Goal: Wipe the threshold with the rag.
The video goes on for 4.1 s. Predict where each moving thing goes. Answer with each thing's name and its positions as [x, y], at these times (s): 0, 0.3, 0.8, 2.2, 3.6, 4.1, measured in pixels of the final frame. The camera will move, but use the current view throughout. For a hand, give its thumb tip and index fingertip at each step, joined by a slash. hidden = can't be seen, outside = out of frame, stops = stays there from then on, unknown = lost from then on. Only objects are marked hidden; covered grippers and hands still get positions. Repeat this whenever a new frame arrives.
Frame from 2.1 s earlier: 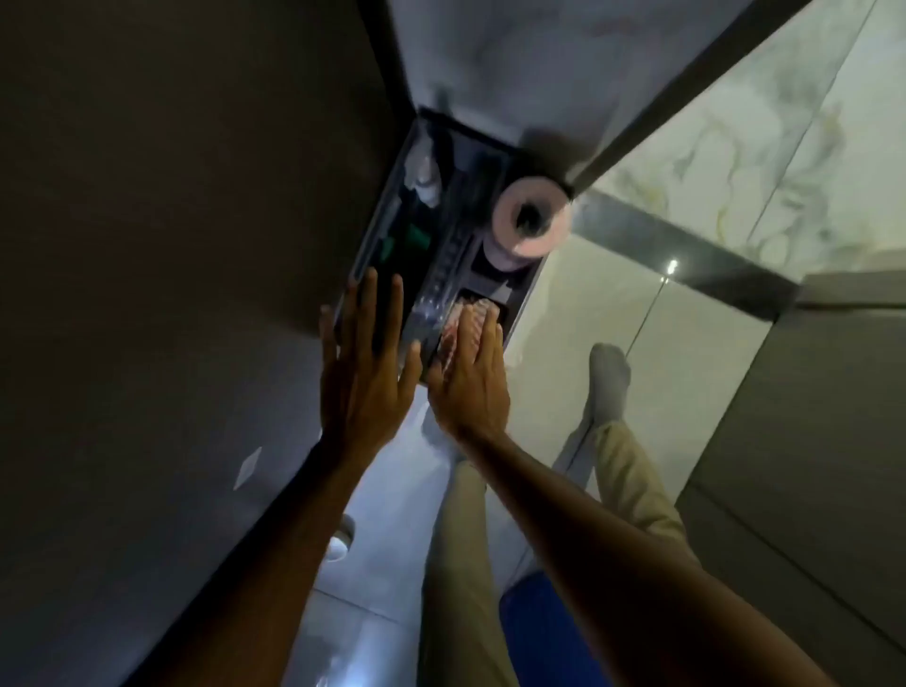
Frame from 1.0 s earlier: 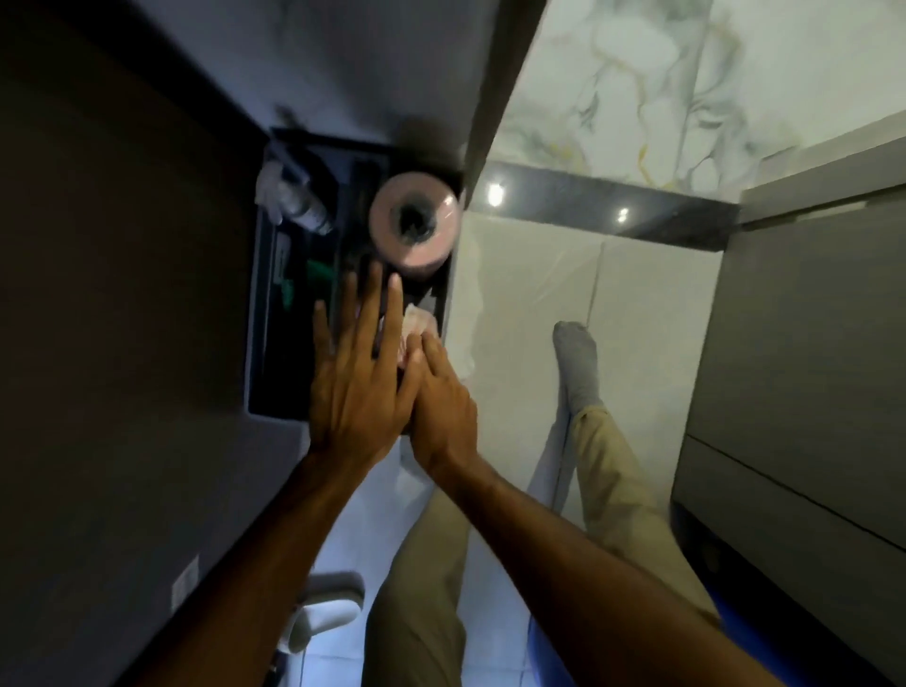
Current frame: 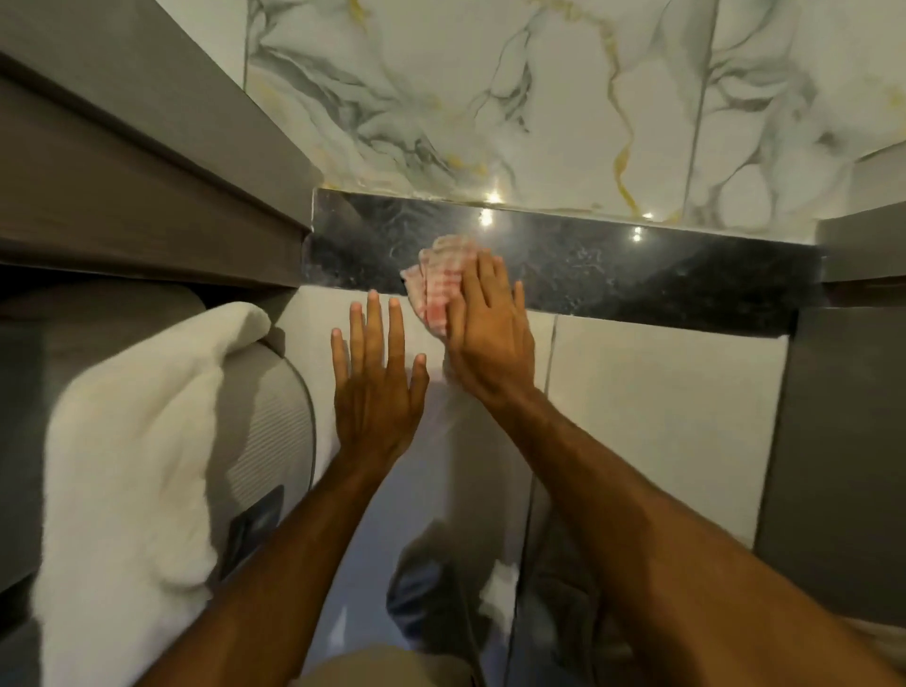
pink and white checked rag: [444, 282] [439, 275] [449, 253] [407, 273] [538, 281] [613, 272]
left hand: [415, 356]/[384, 310] [417, 355]/[387, 311] [414, 360]/[388, 316] [387, 371]/[345, 336] [407, 369]/[377, 324] [470, 359]/[456, 307]
right hand: [457, 281]/[482, 255] [424, 301]/[433, 255] [433, 273]/[454, 221] [402, 292]/[401, 236] [509, 294]/[542, 247] [584, 285]/[633, 249]

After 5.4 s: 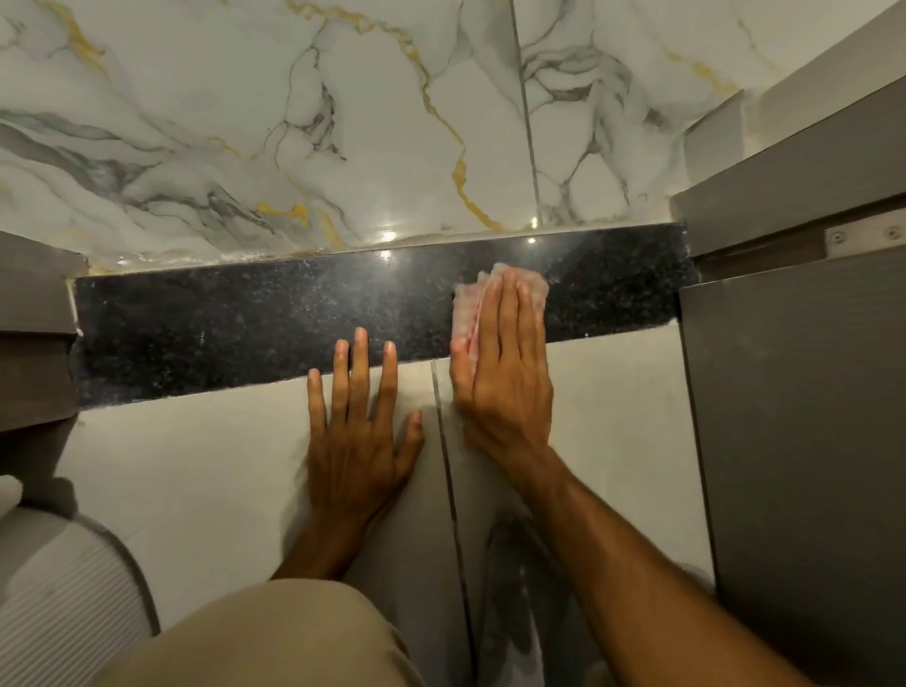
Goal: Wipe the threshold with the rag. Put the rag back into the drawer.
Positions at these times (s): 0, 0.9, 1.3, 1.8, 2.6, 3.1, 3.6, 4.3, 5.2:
pink and white checked rag: [498, 306] [518, 294] [533, 309] [611, 289] [623, 294] [574, 318] [407, 294] [179, 284] hidden
left hand: [408, 407]/[377, 345] [408, 404]/[374, 343] [407, 405]/[374, 345] [424, 407]/[395, 344] [436, 404]/[411, 339] [433, 409]/[406, 347] [321, 451]/[270, 403] [259, 488]/[180, 459] unknown
right hand: [468, 324]/[512, 271] [490, 321]/[524, 264] [503, 341]/[538, 284] [573, 287]/[630, 253] [582, 303]/[638, 268] [545, 352]/[581, 309] [388, 327]/[408, 263] [150, 332]/[167, 256] unknown

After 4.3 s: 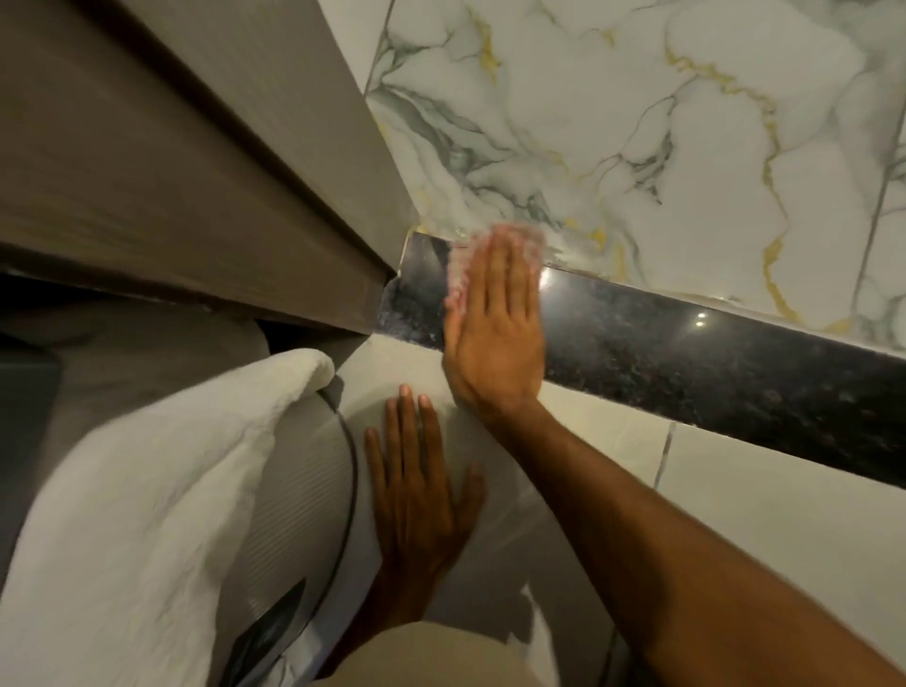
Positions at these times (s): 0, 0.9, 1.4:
pink and white checked rag: [493, 265] outside hidden
left hand: [465, 458]/[417, 403] outside unknown

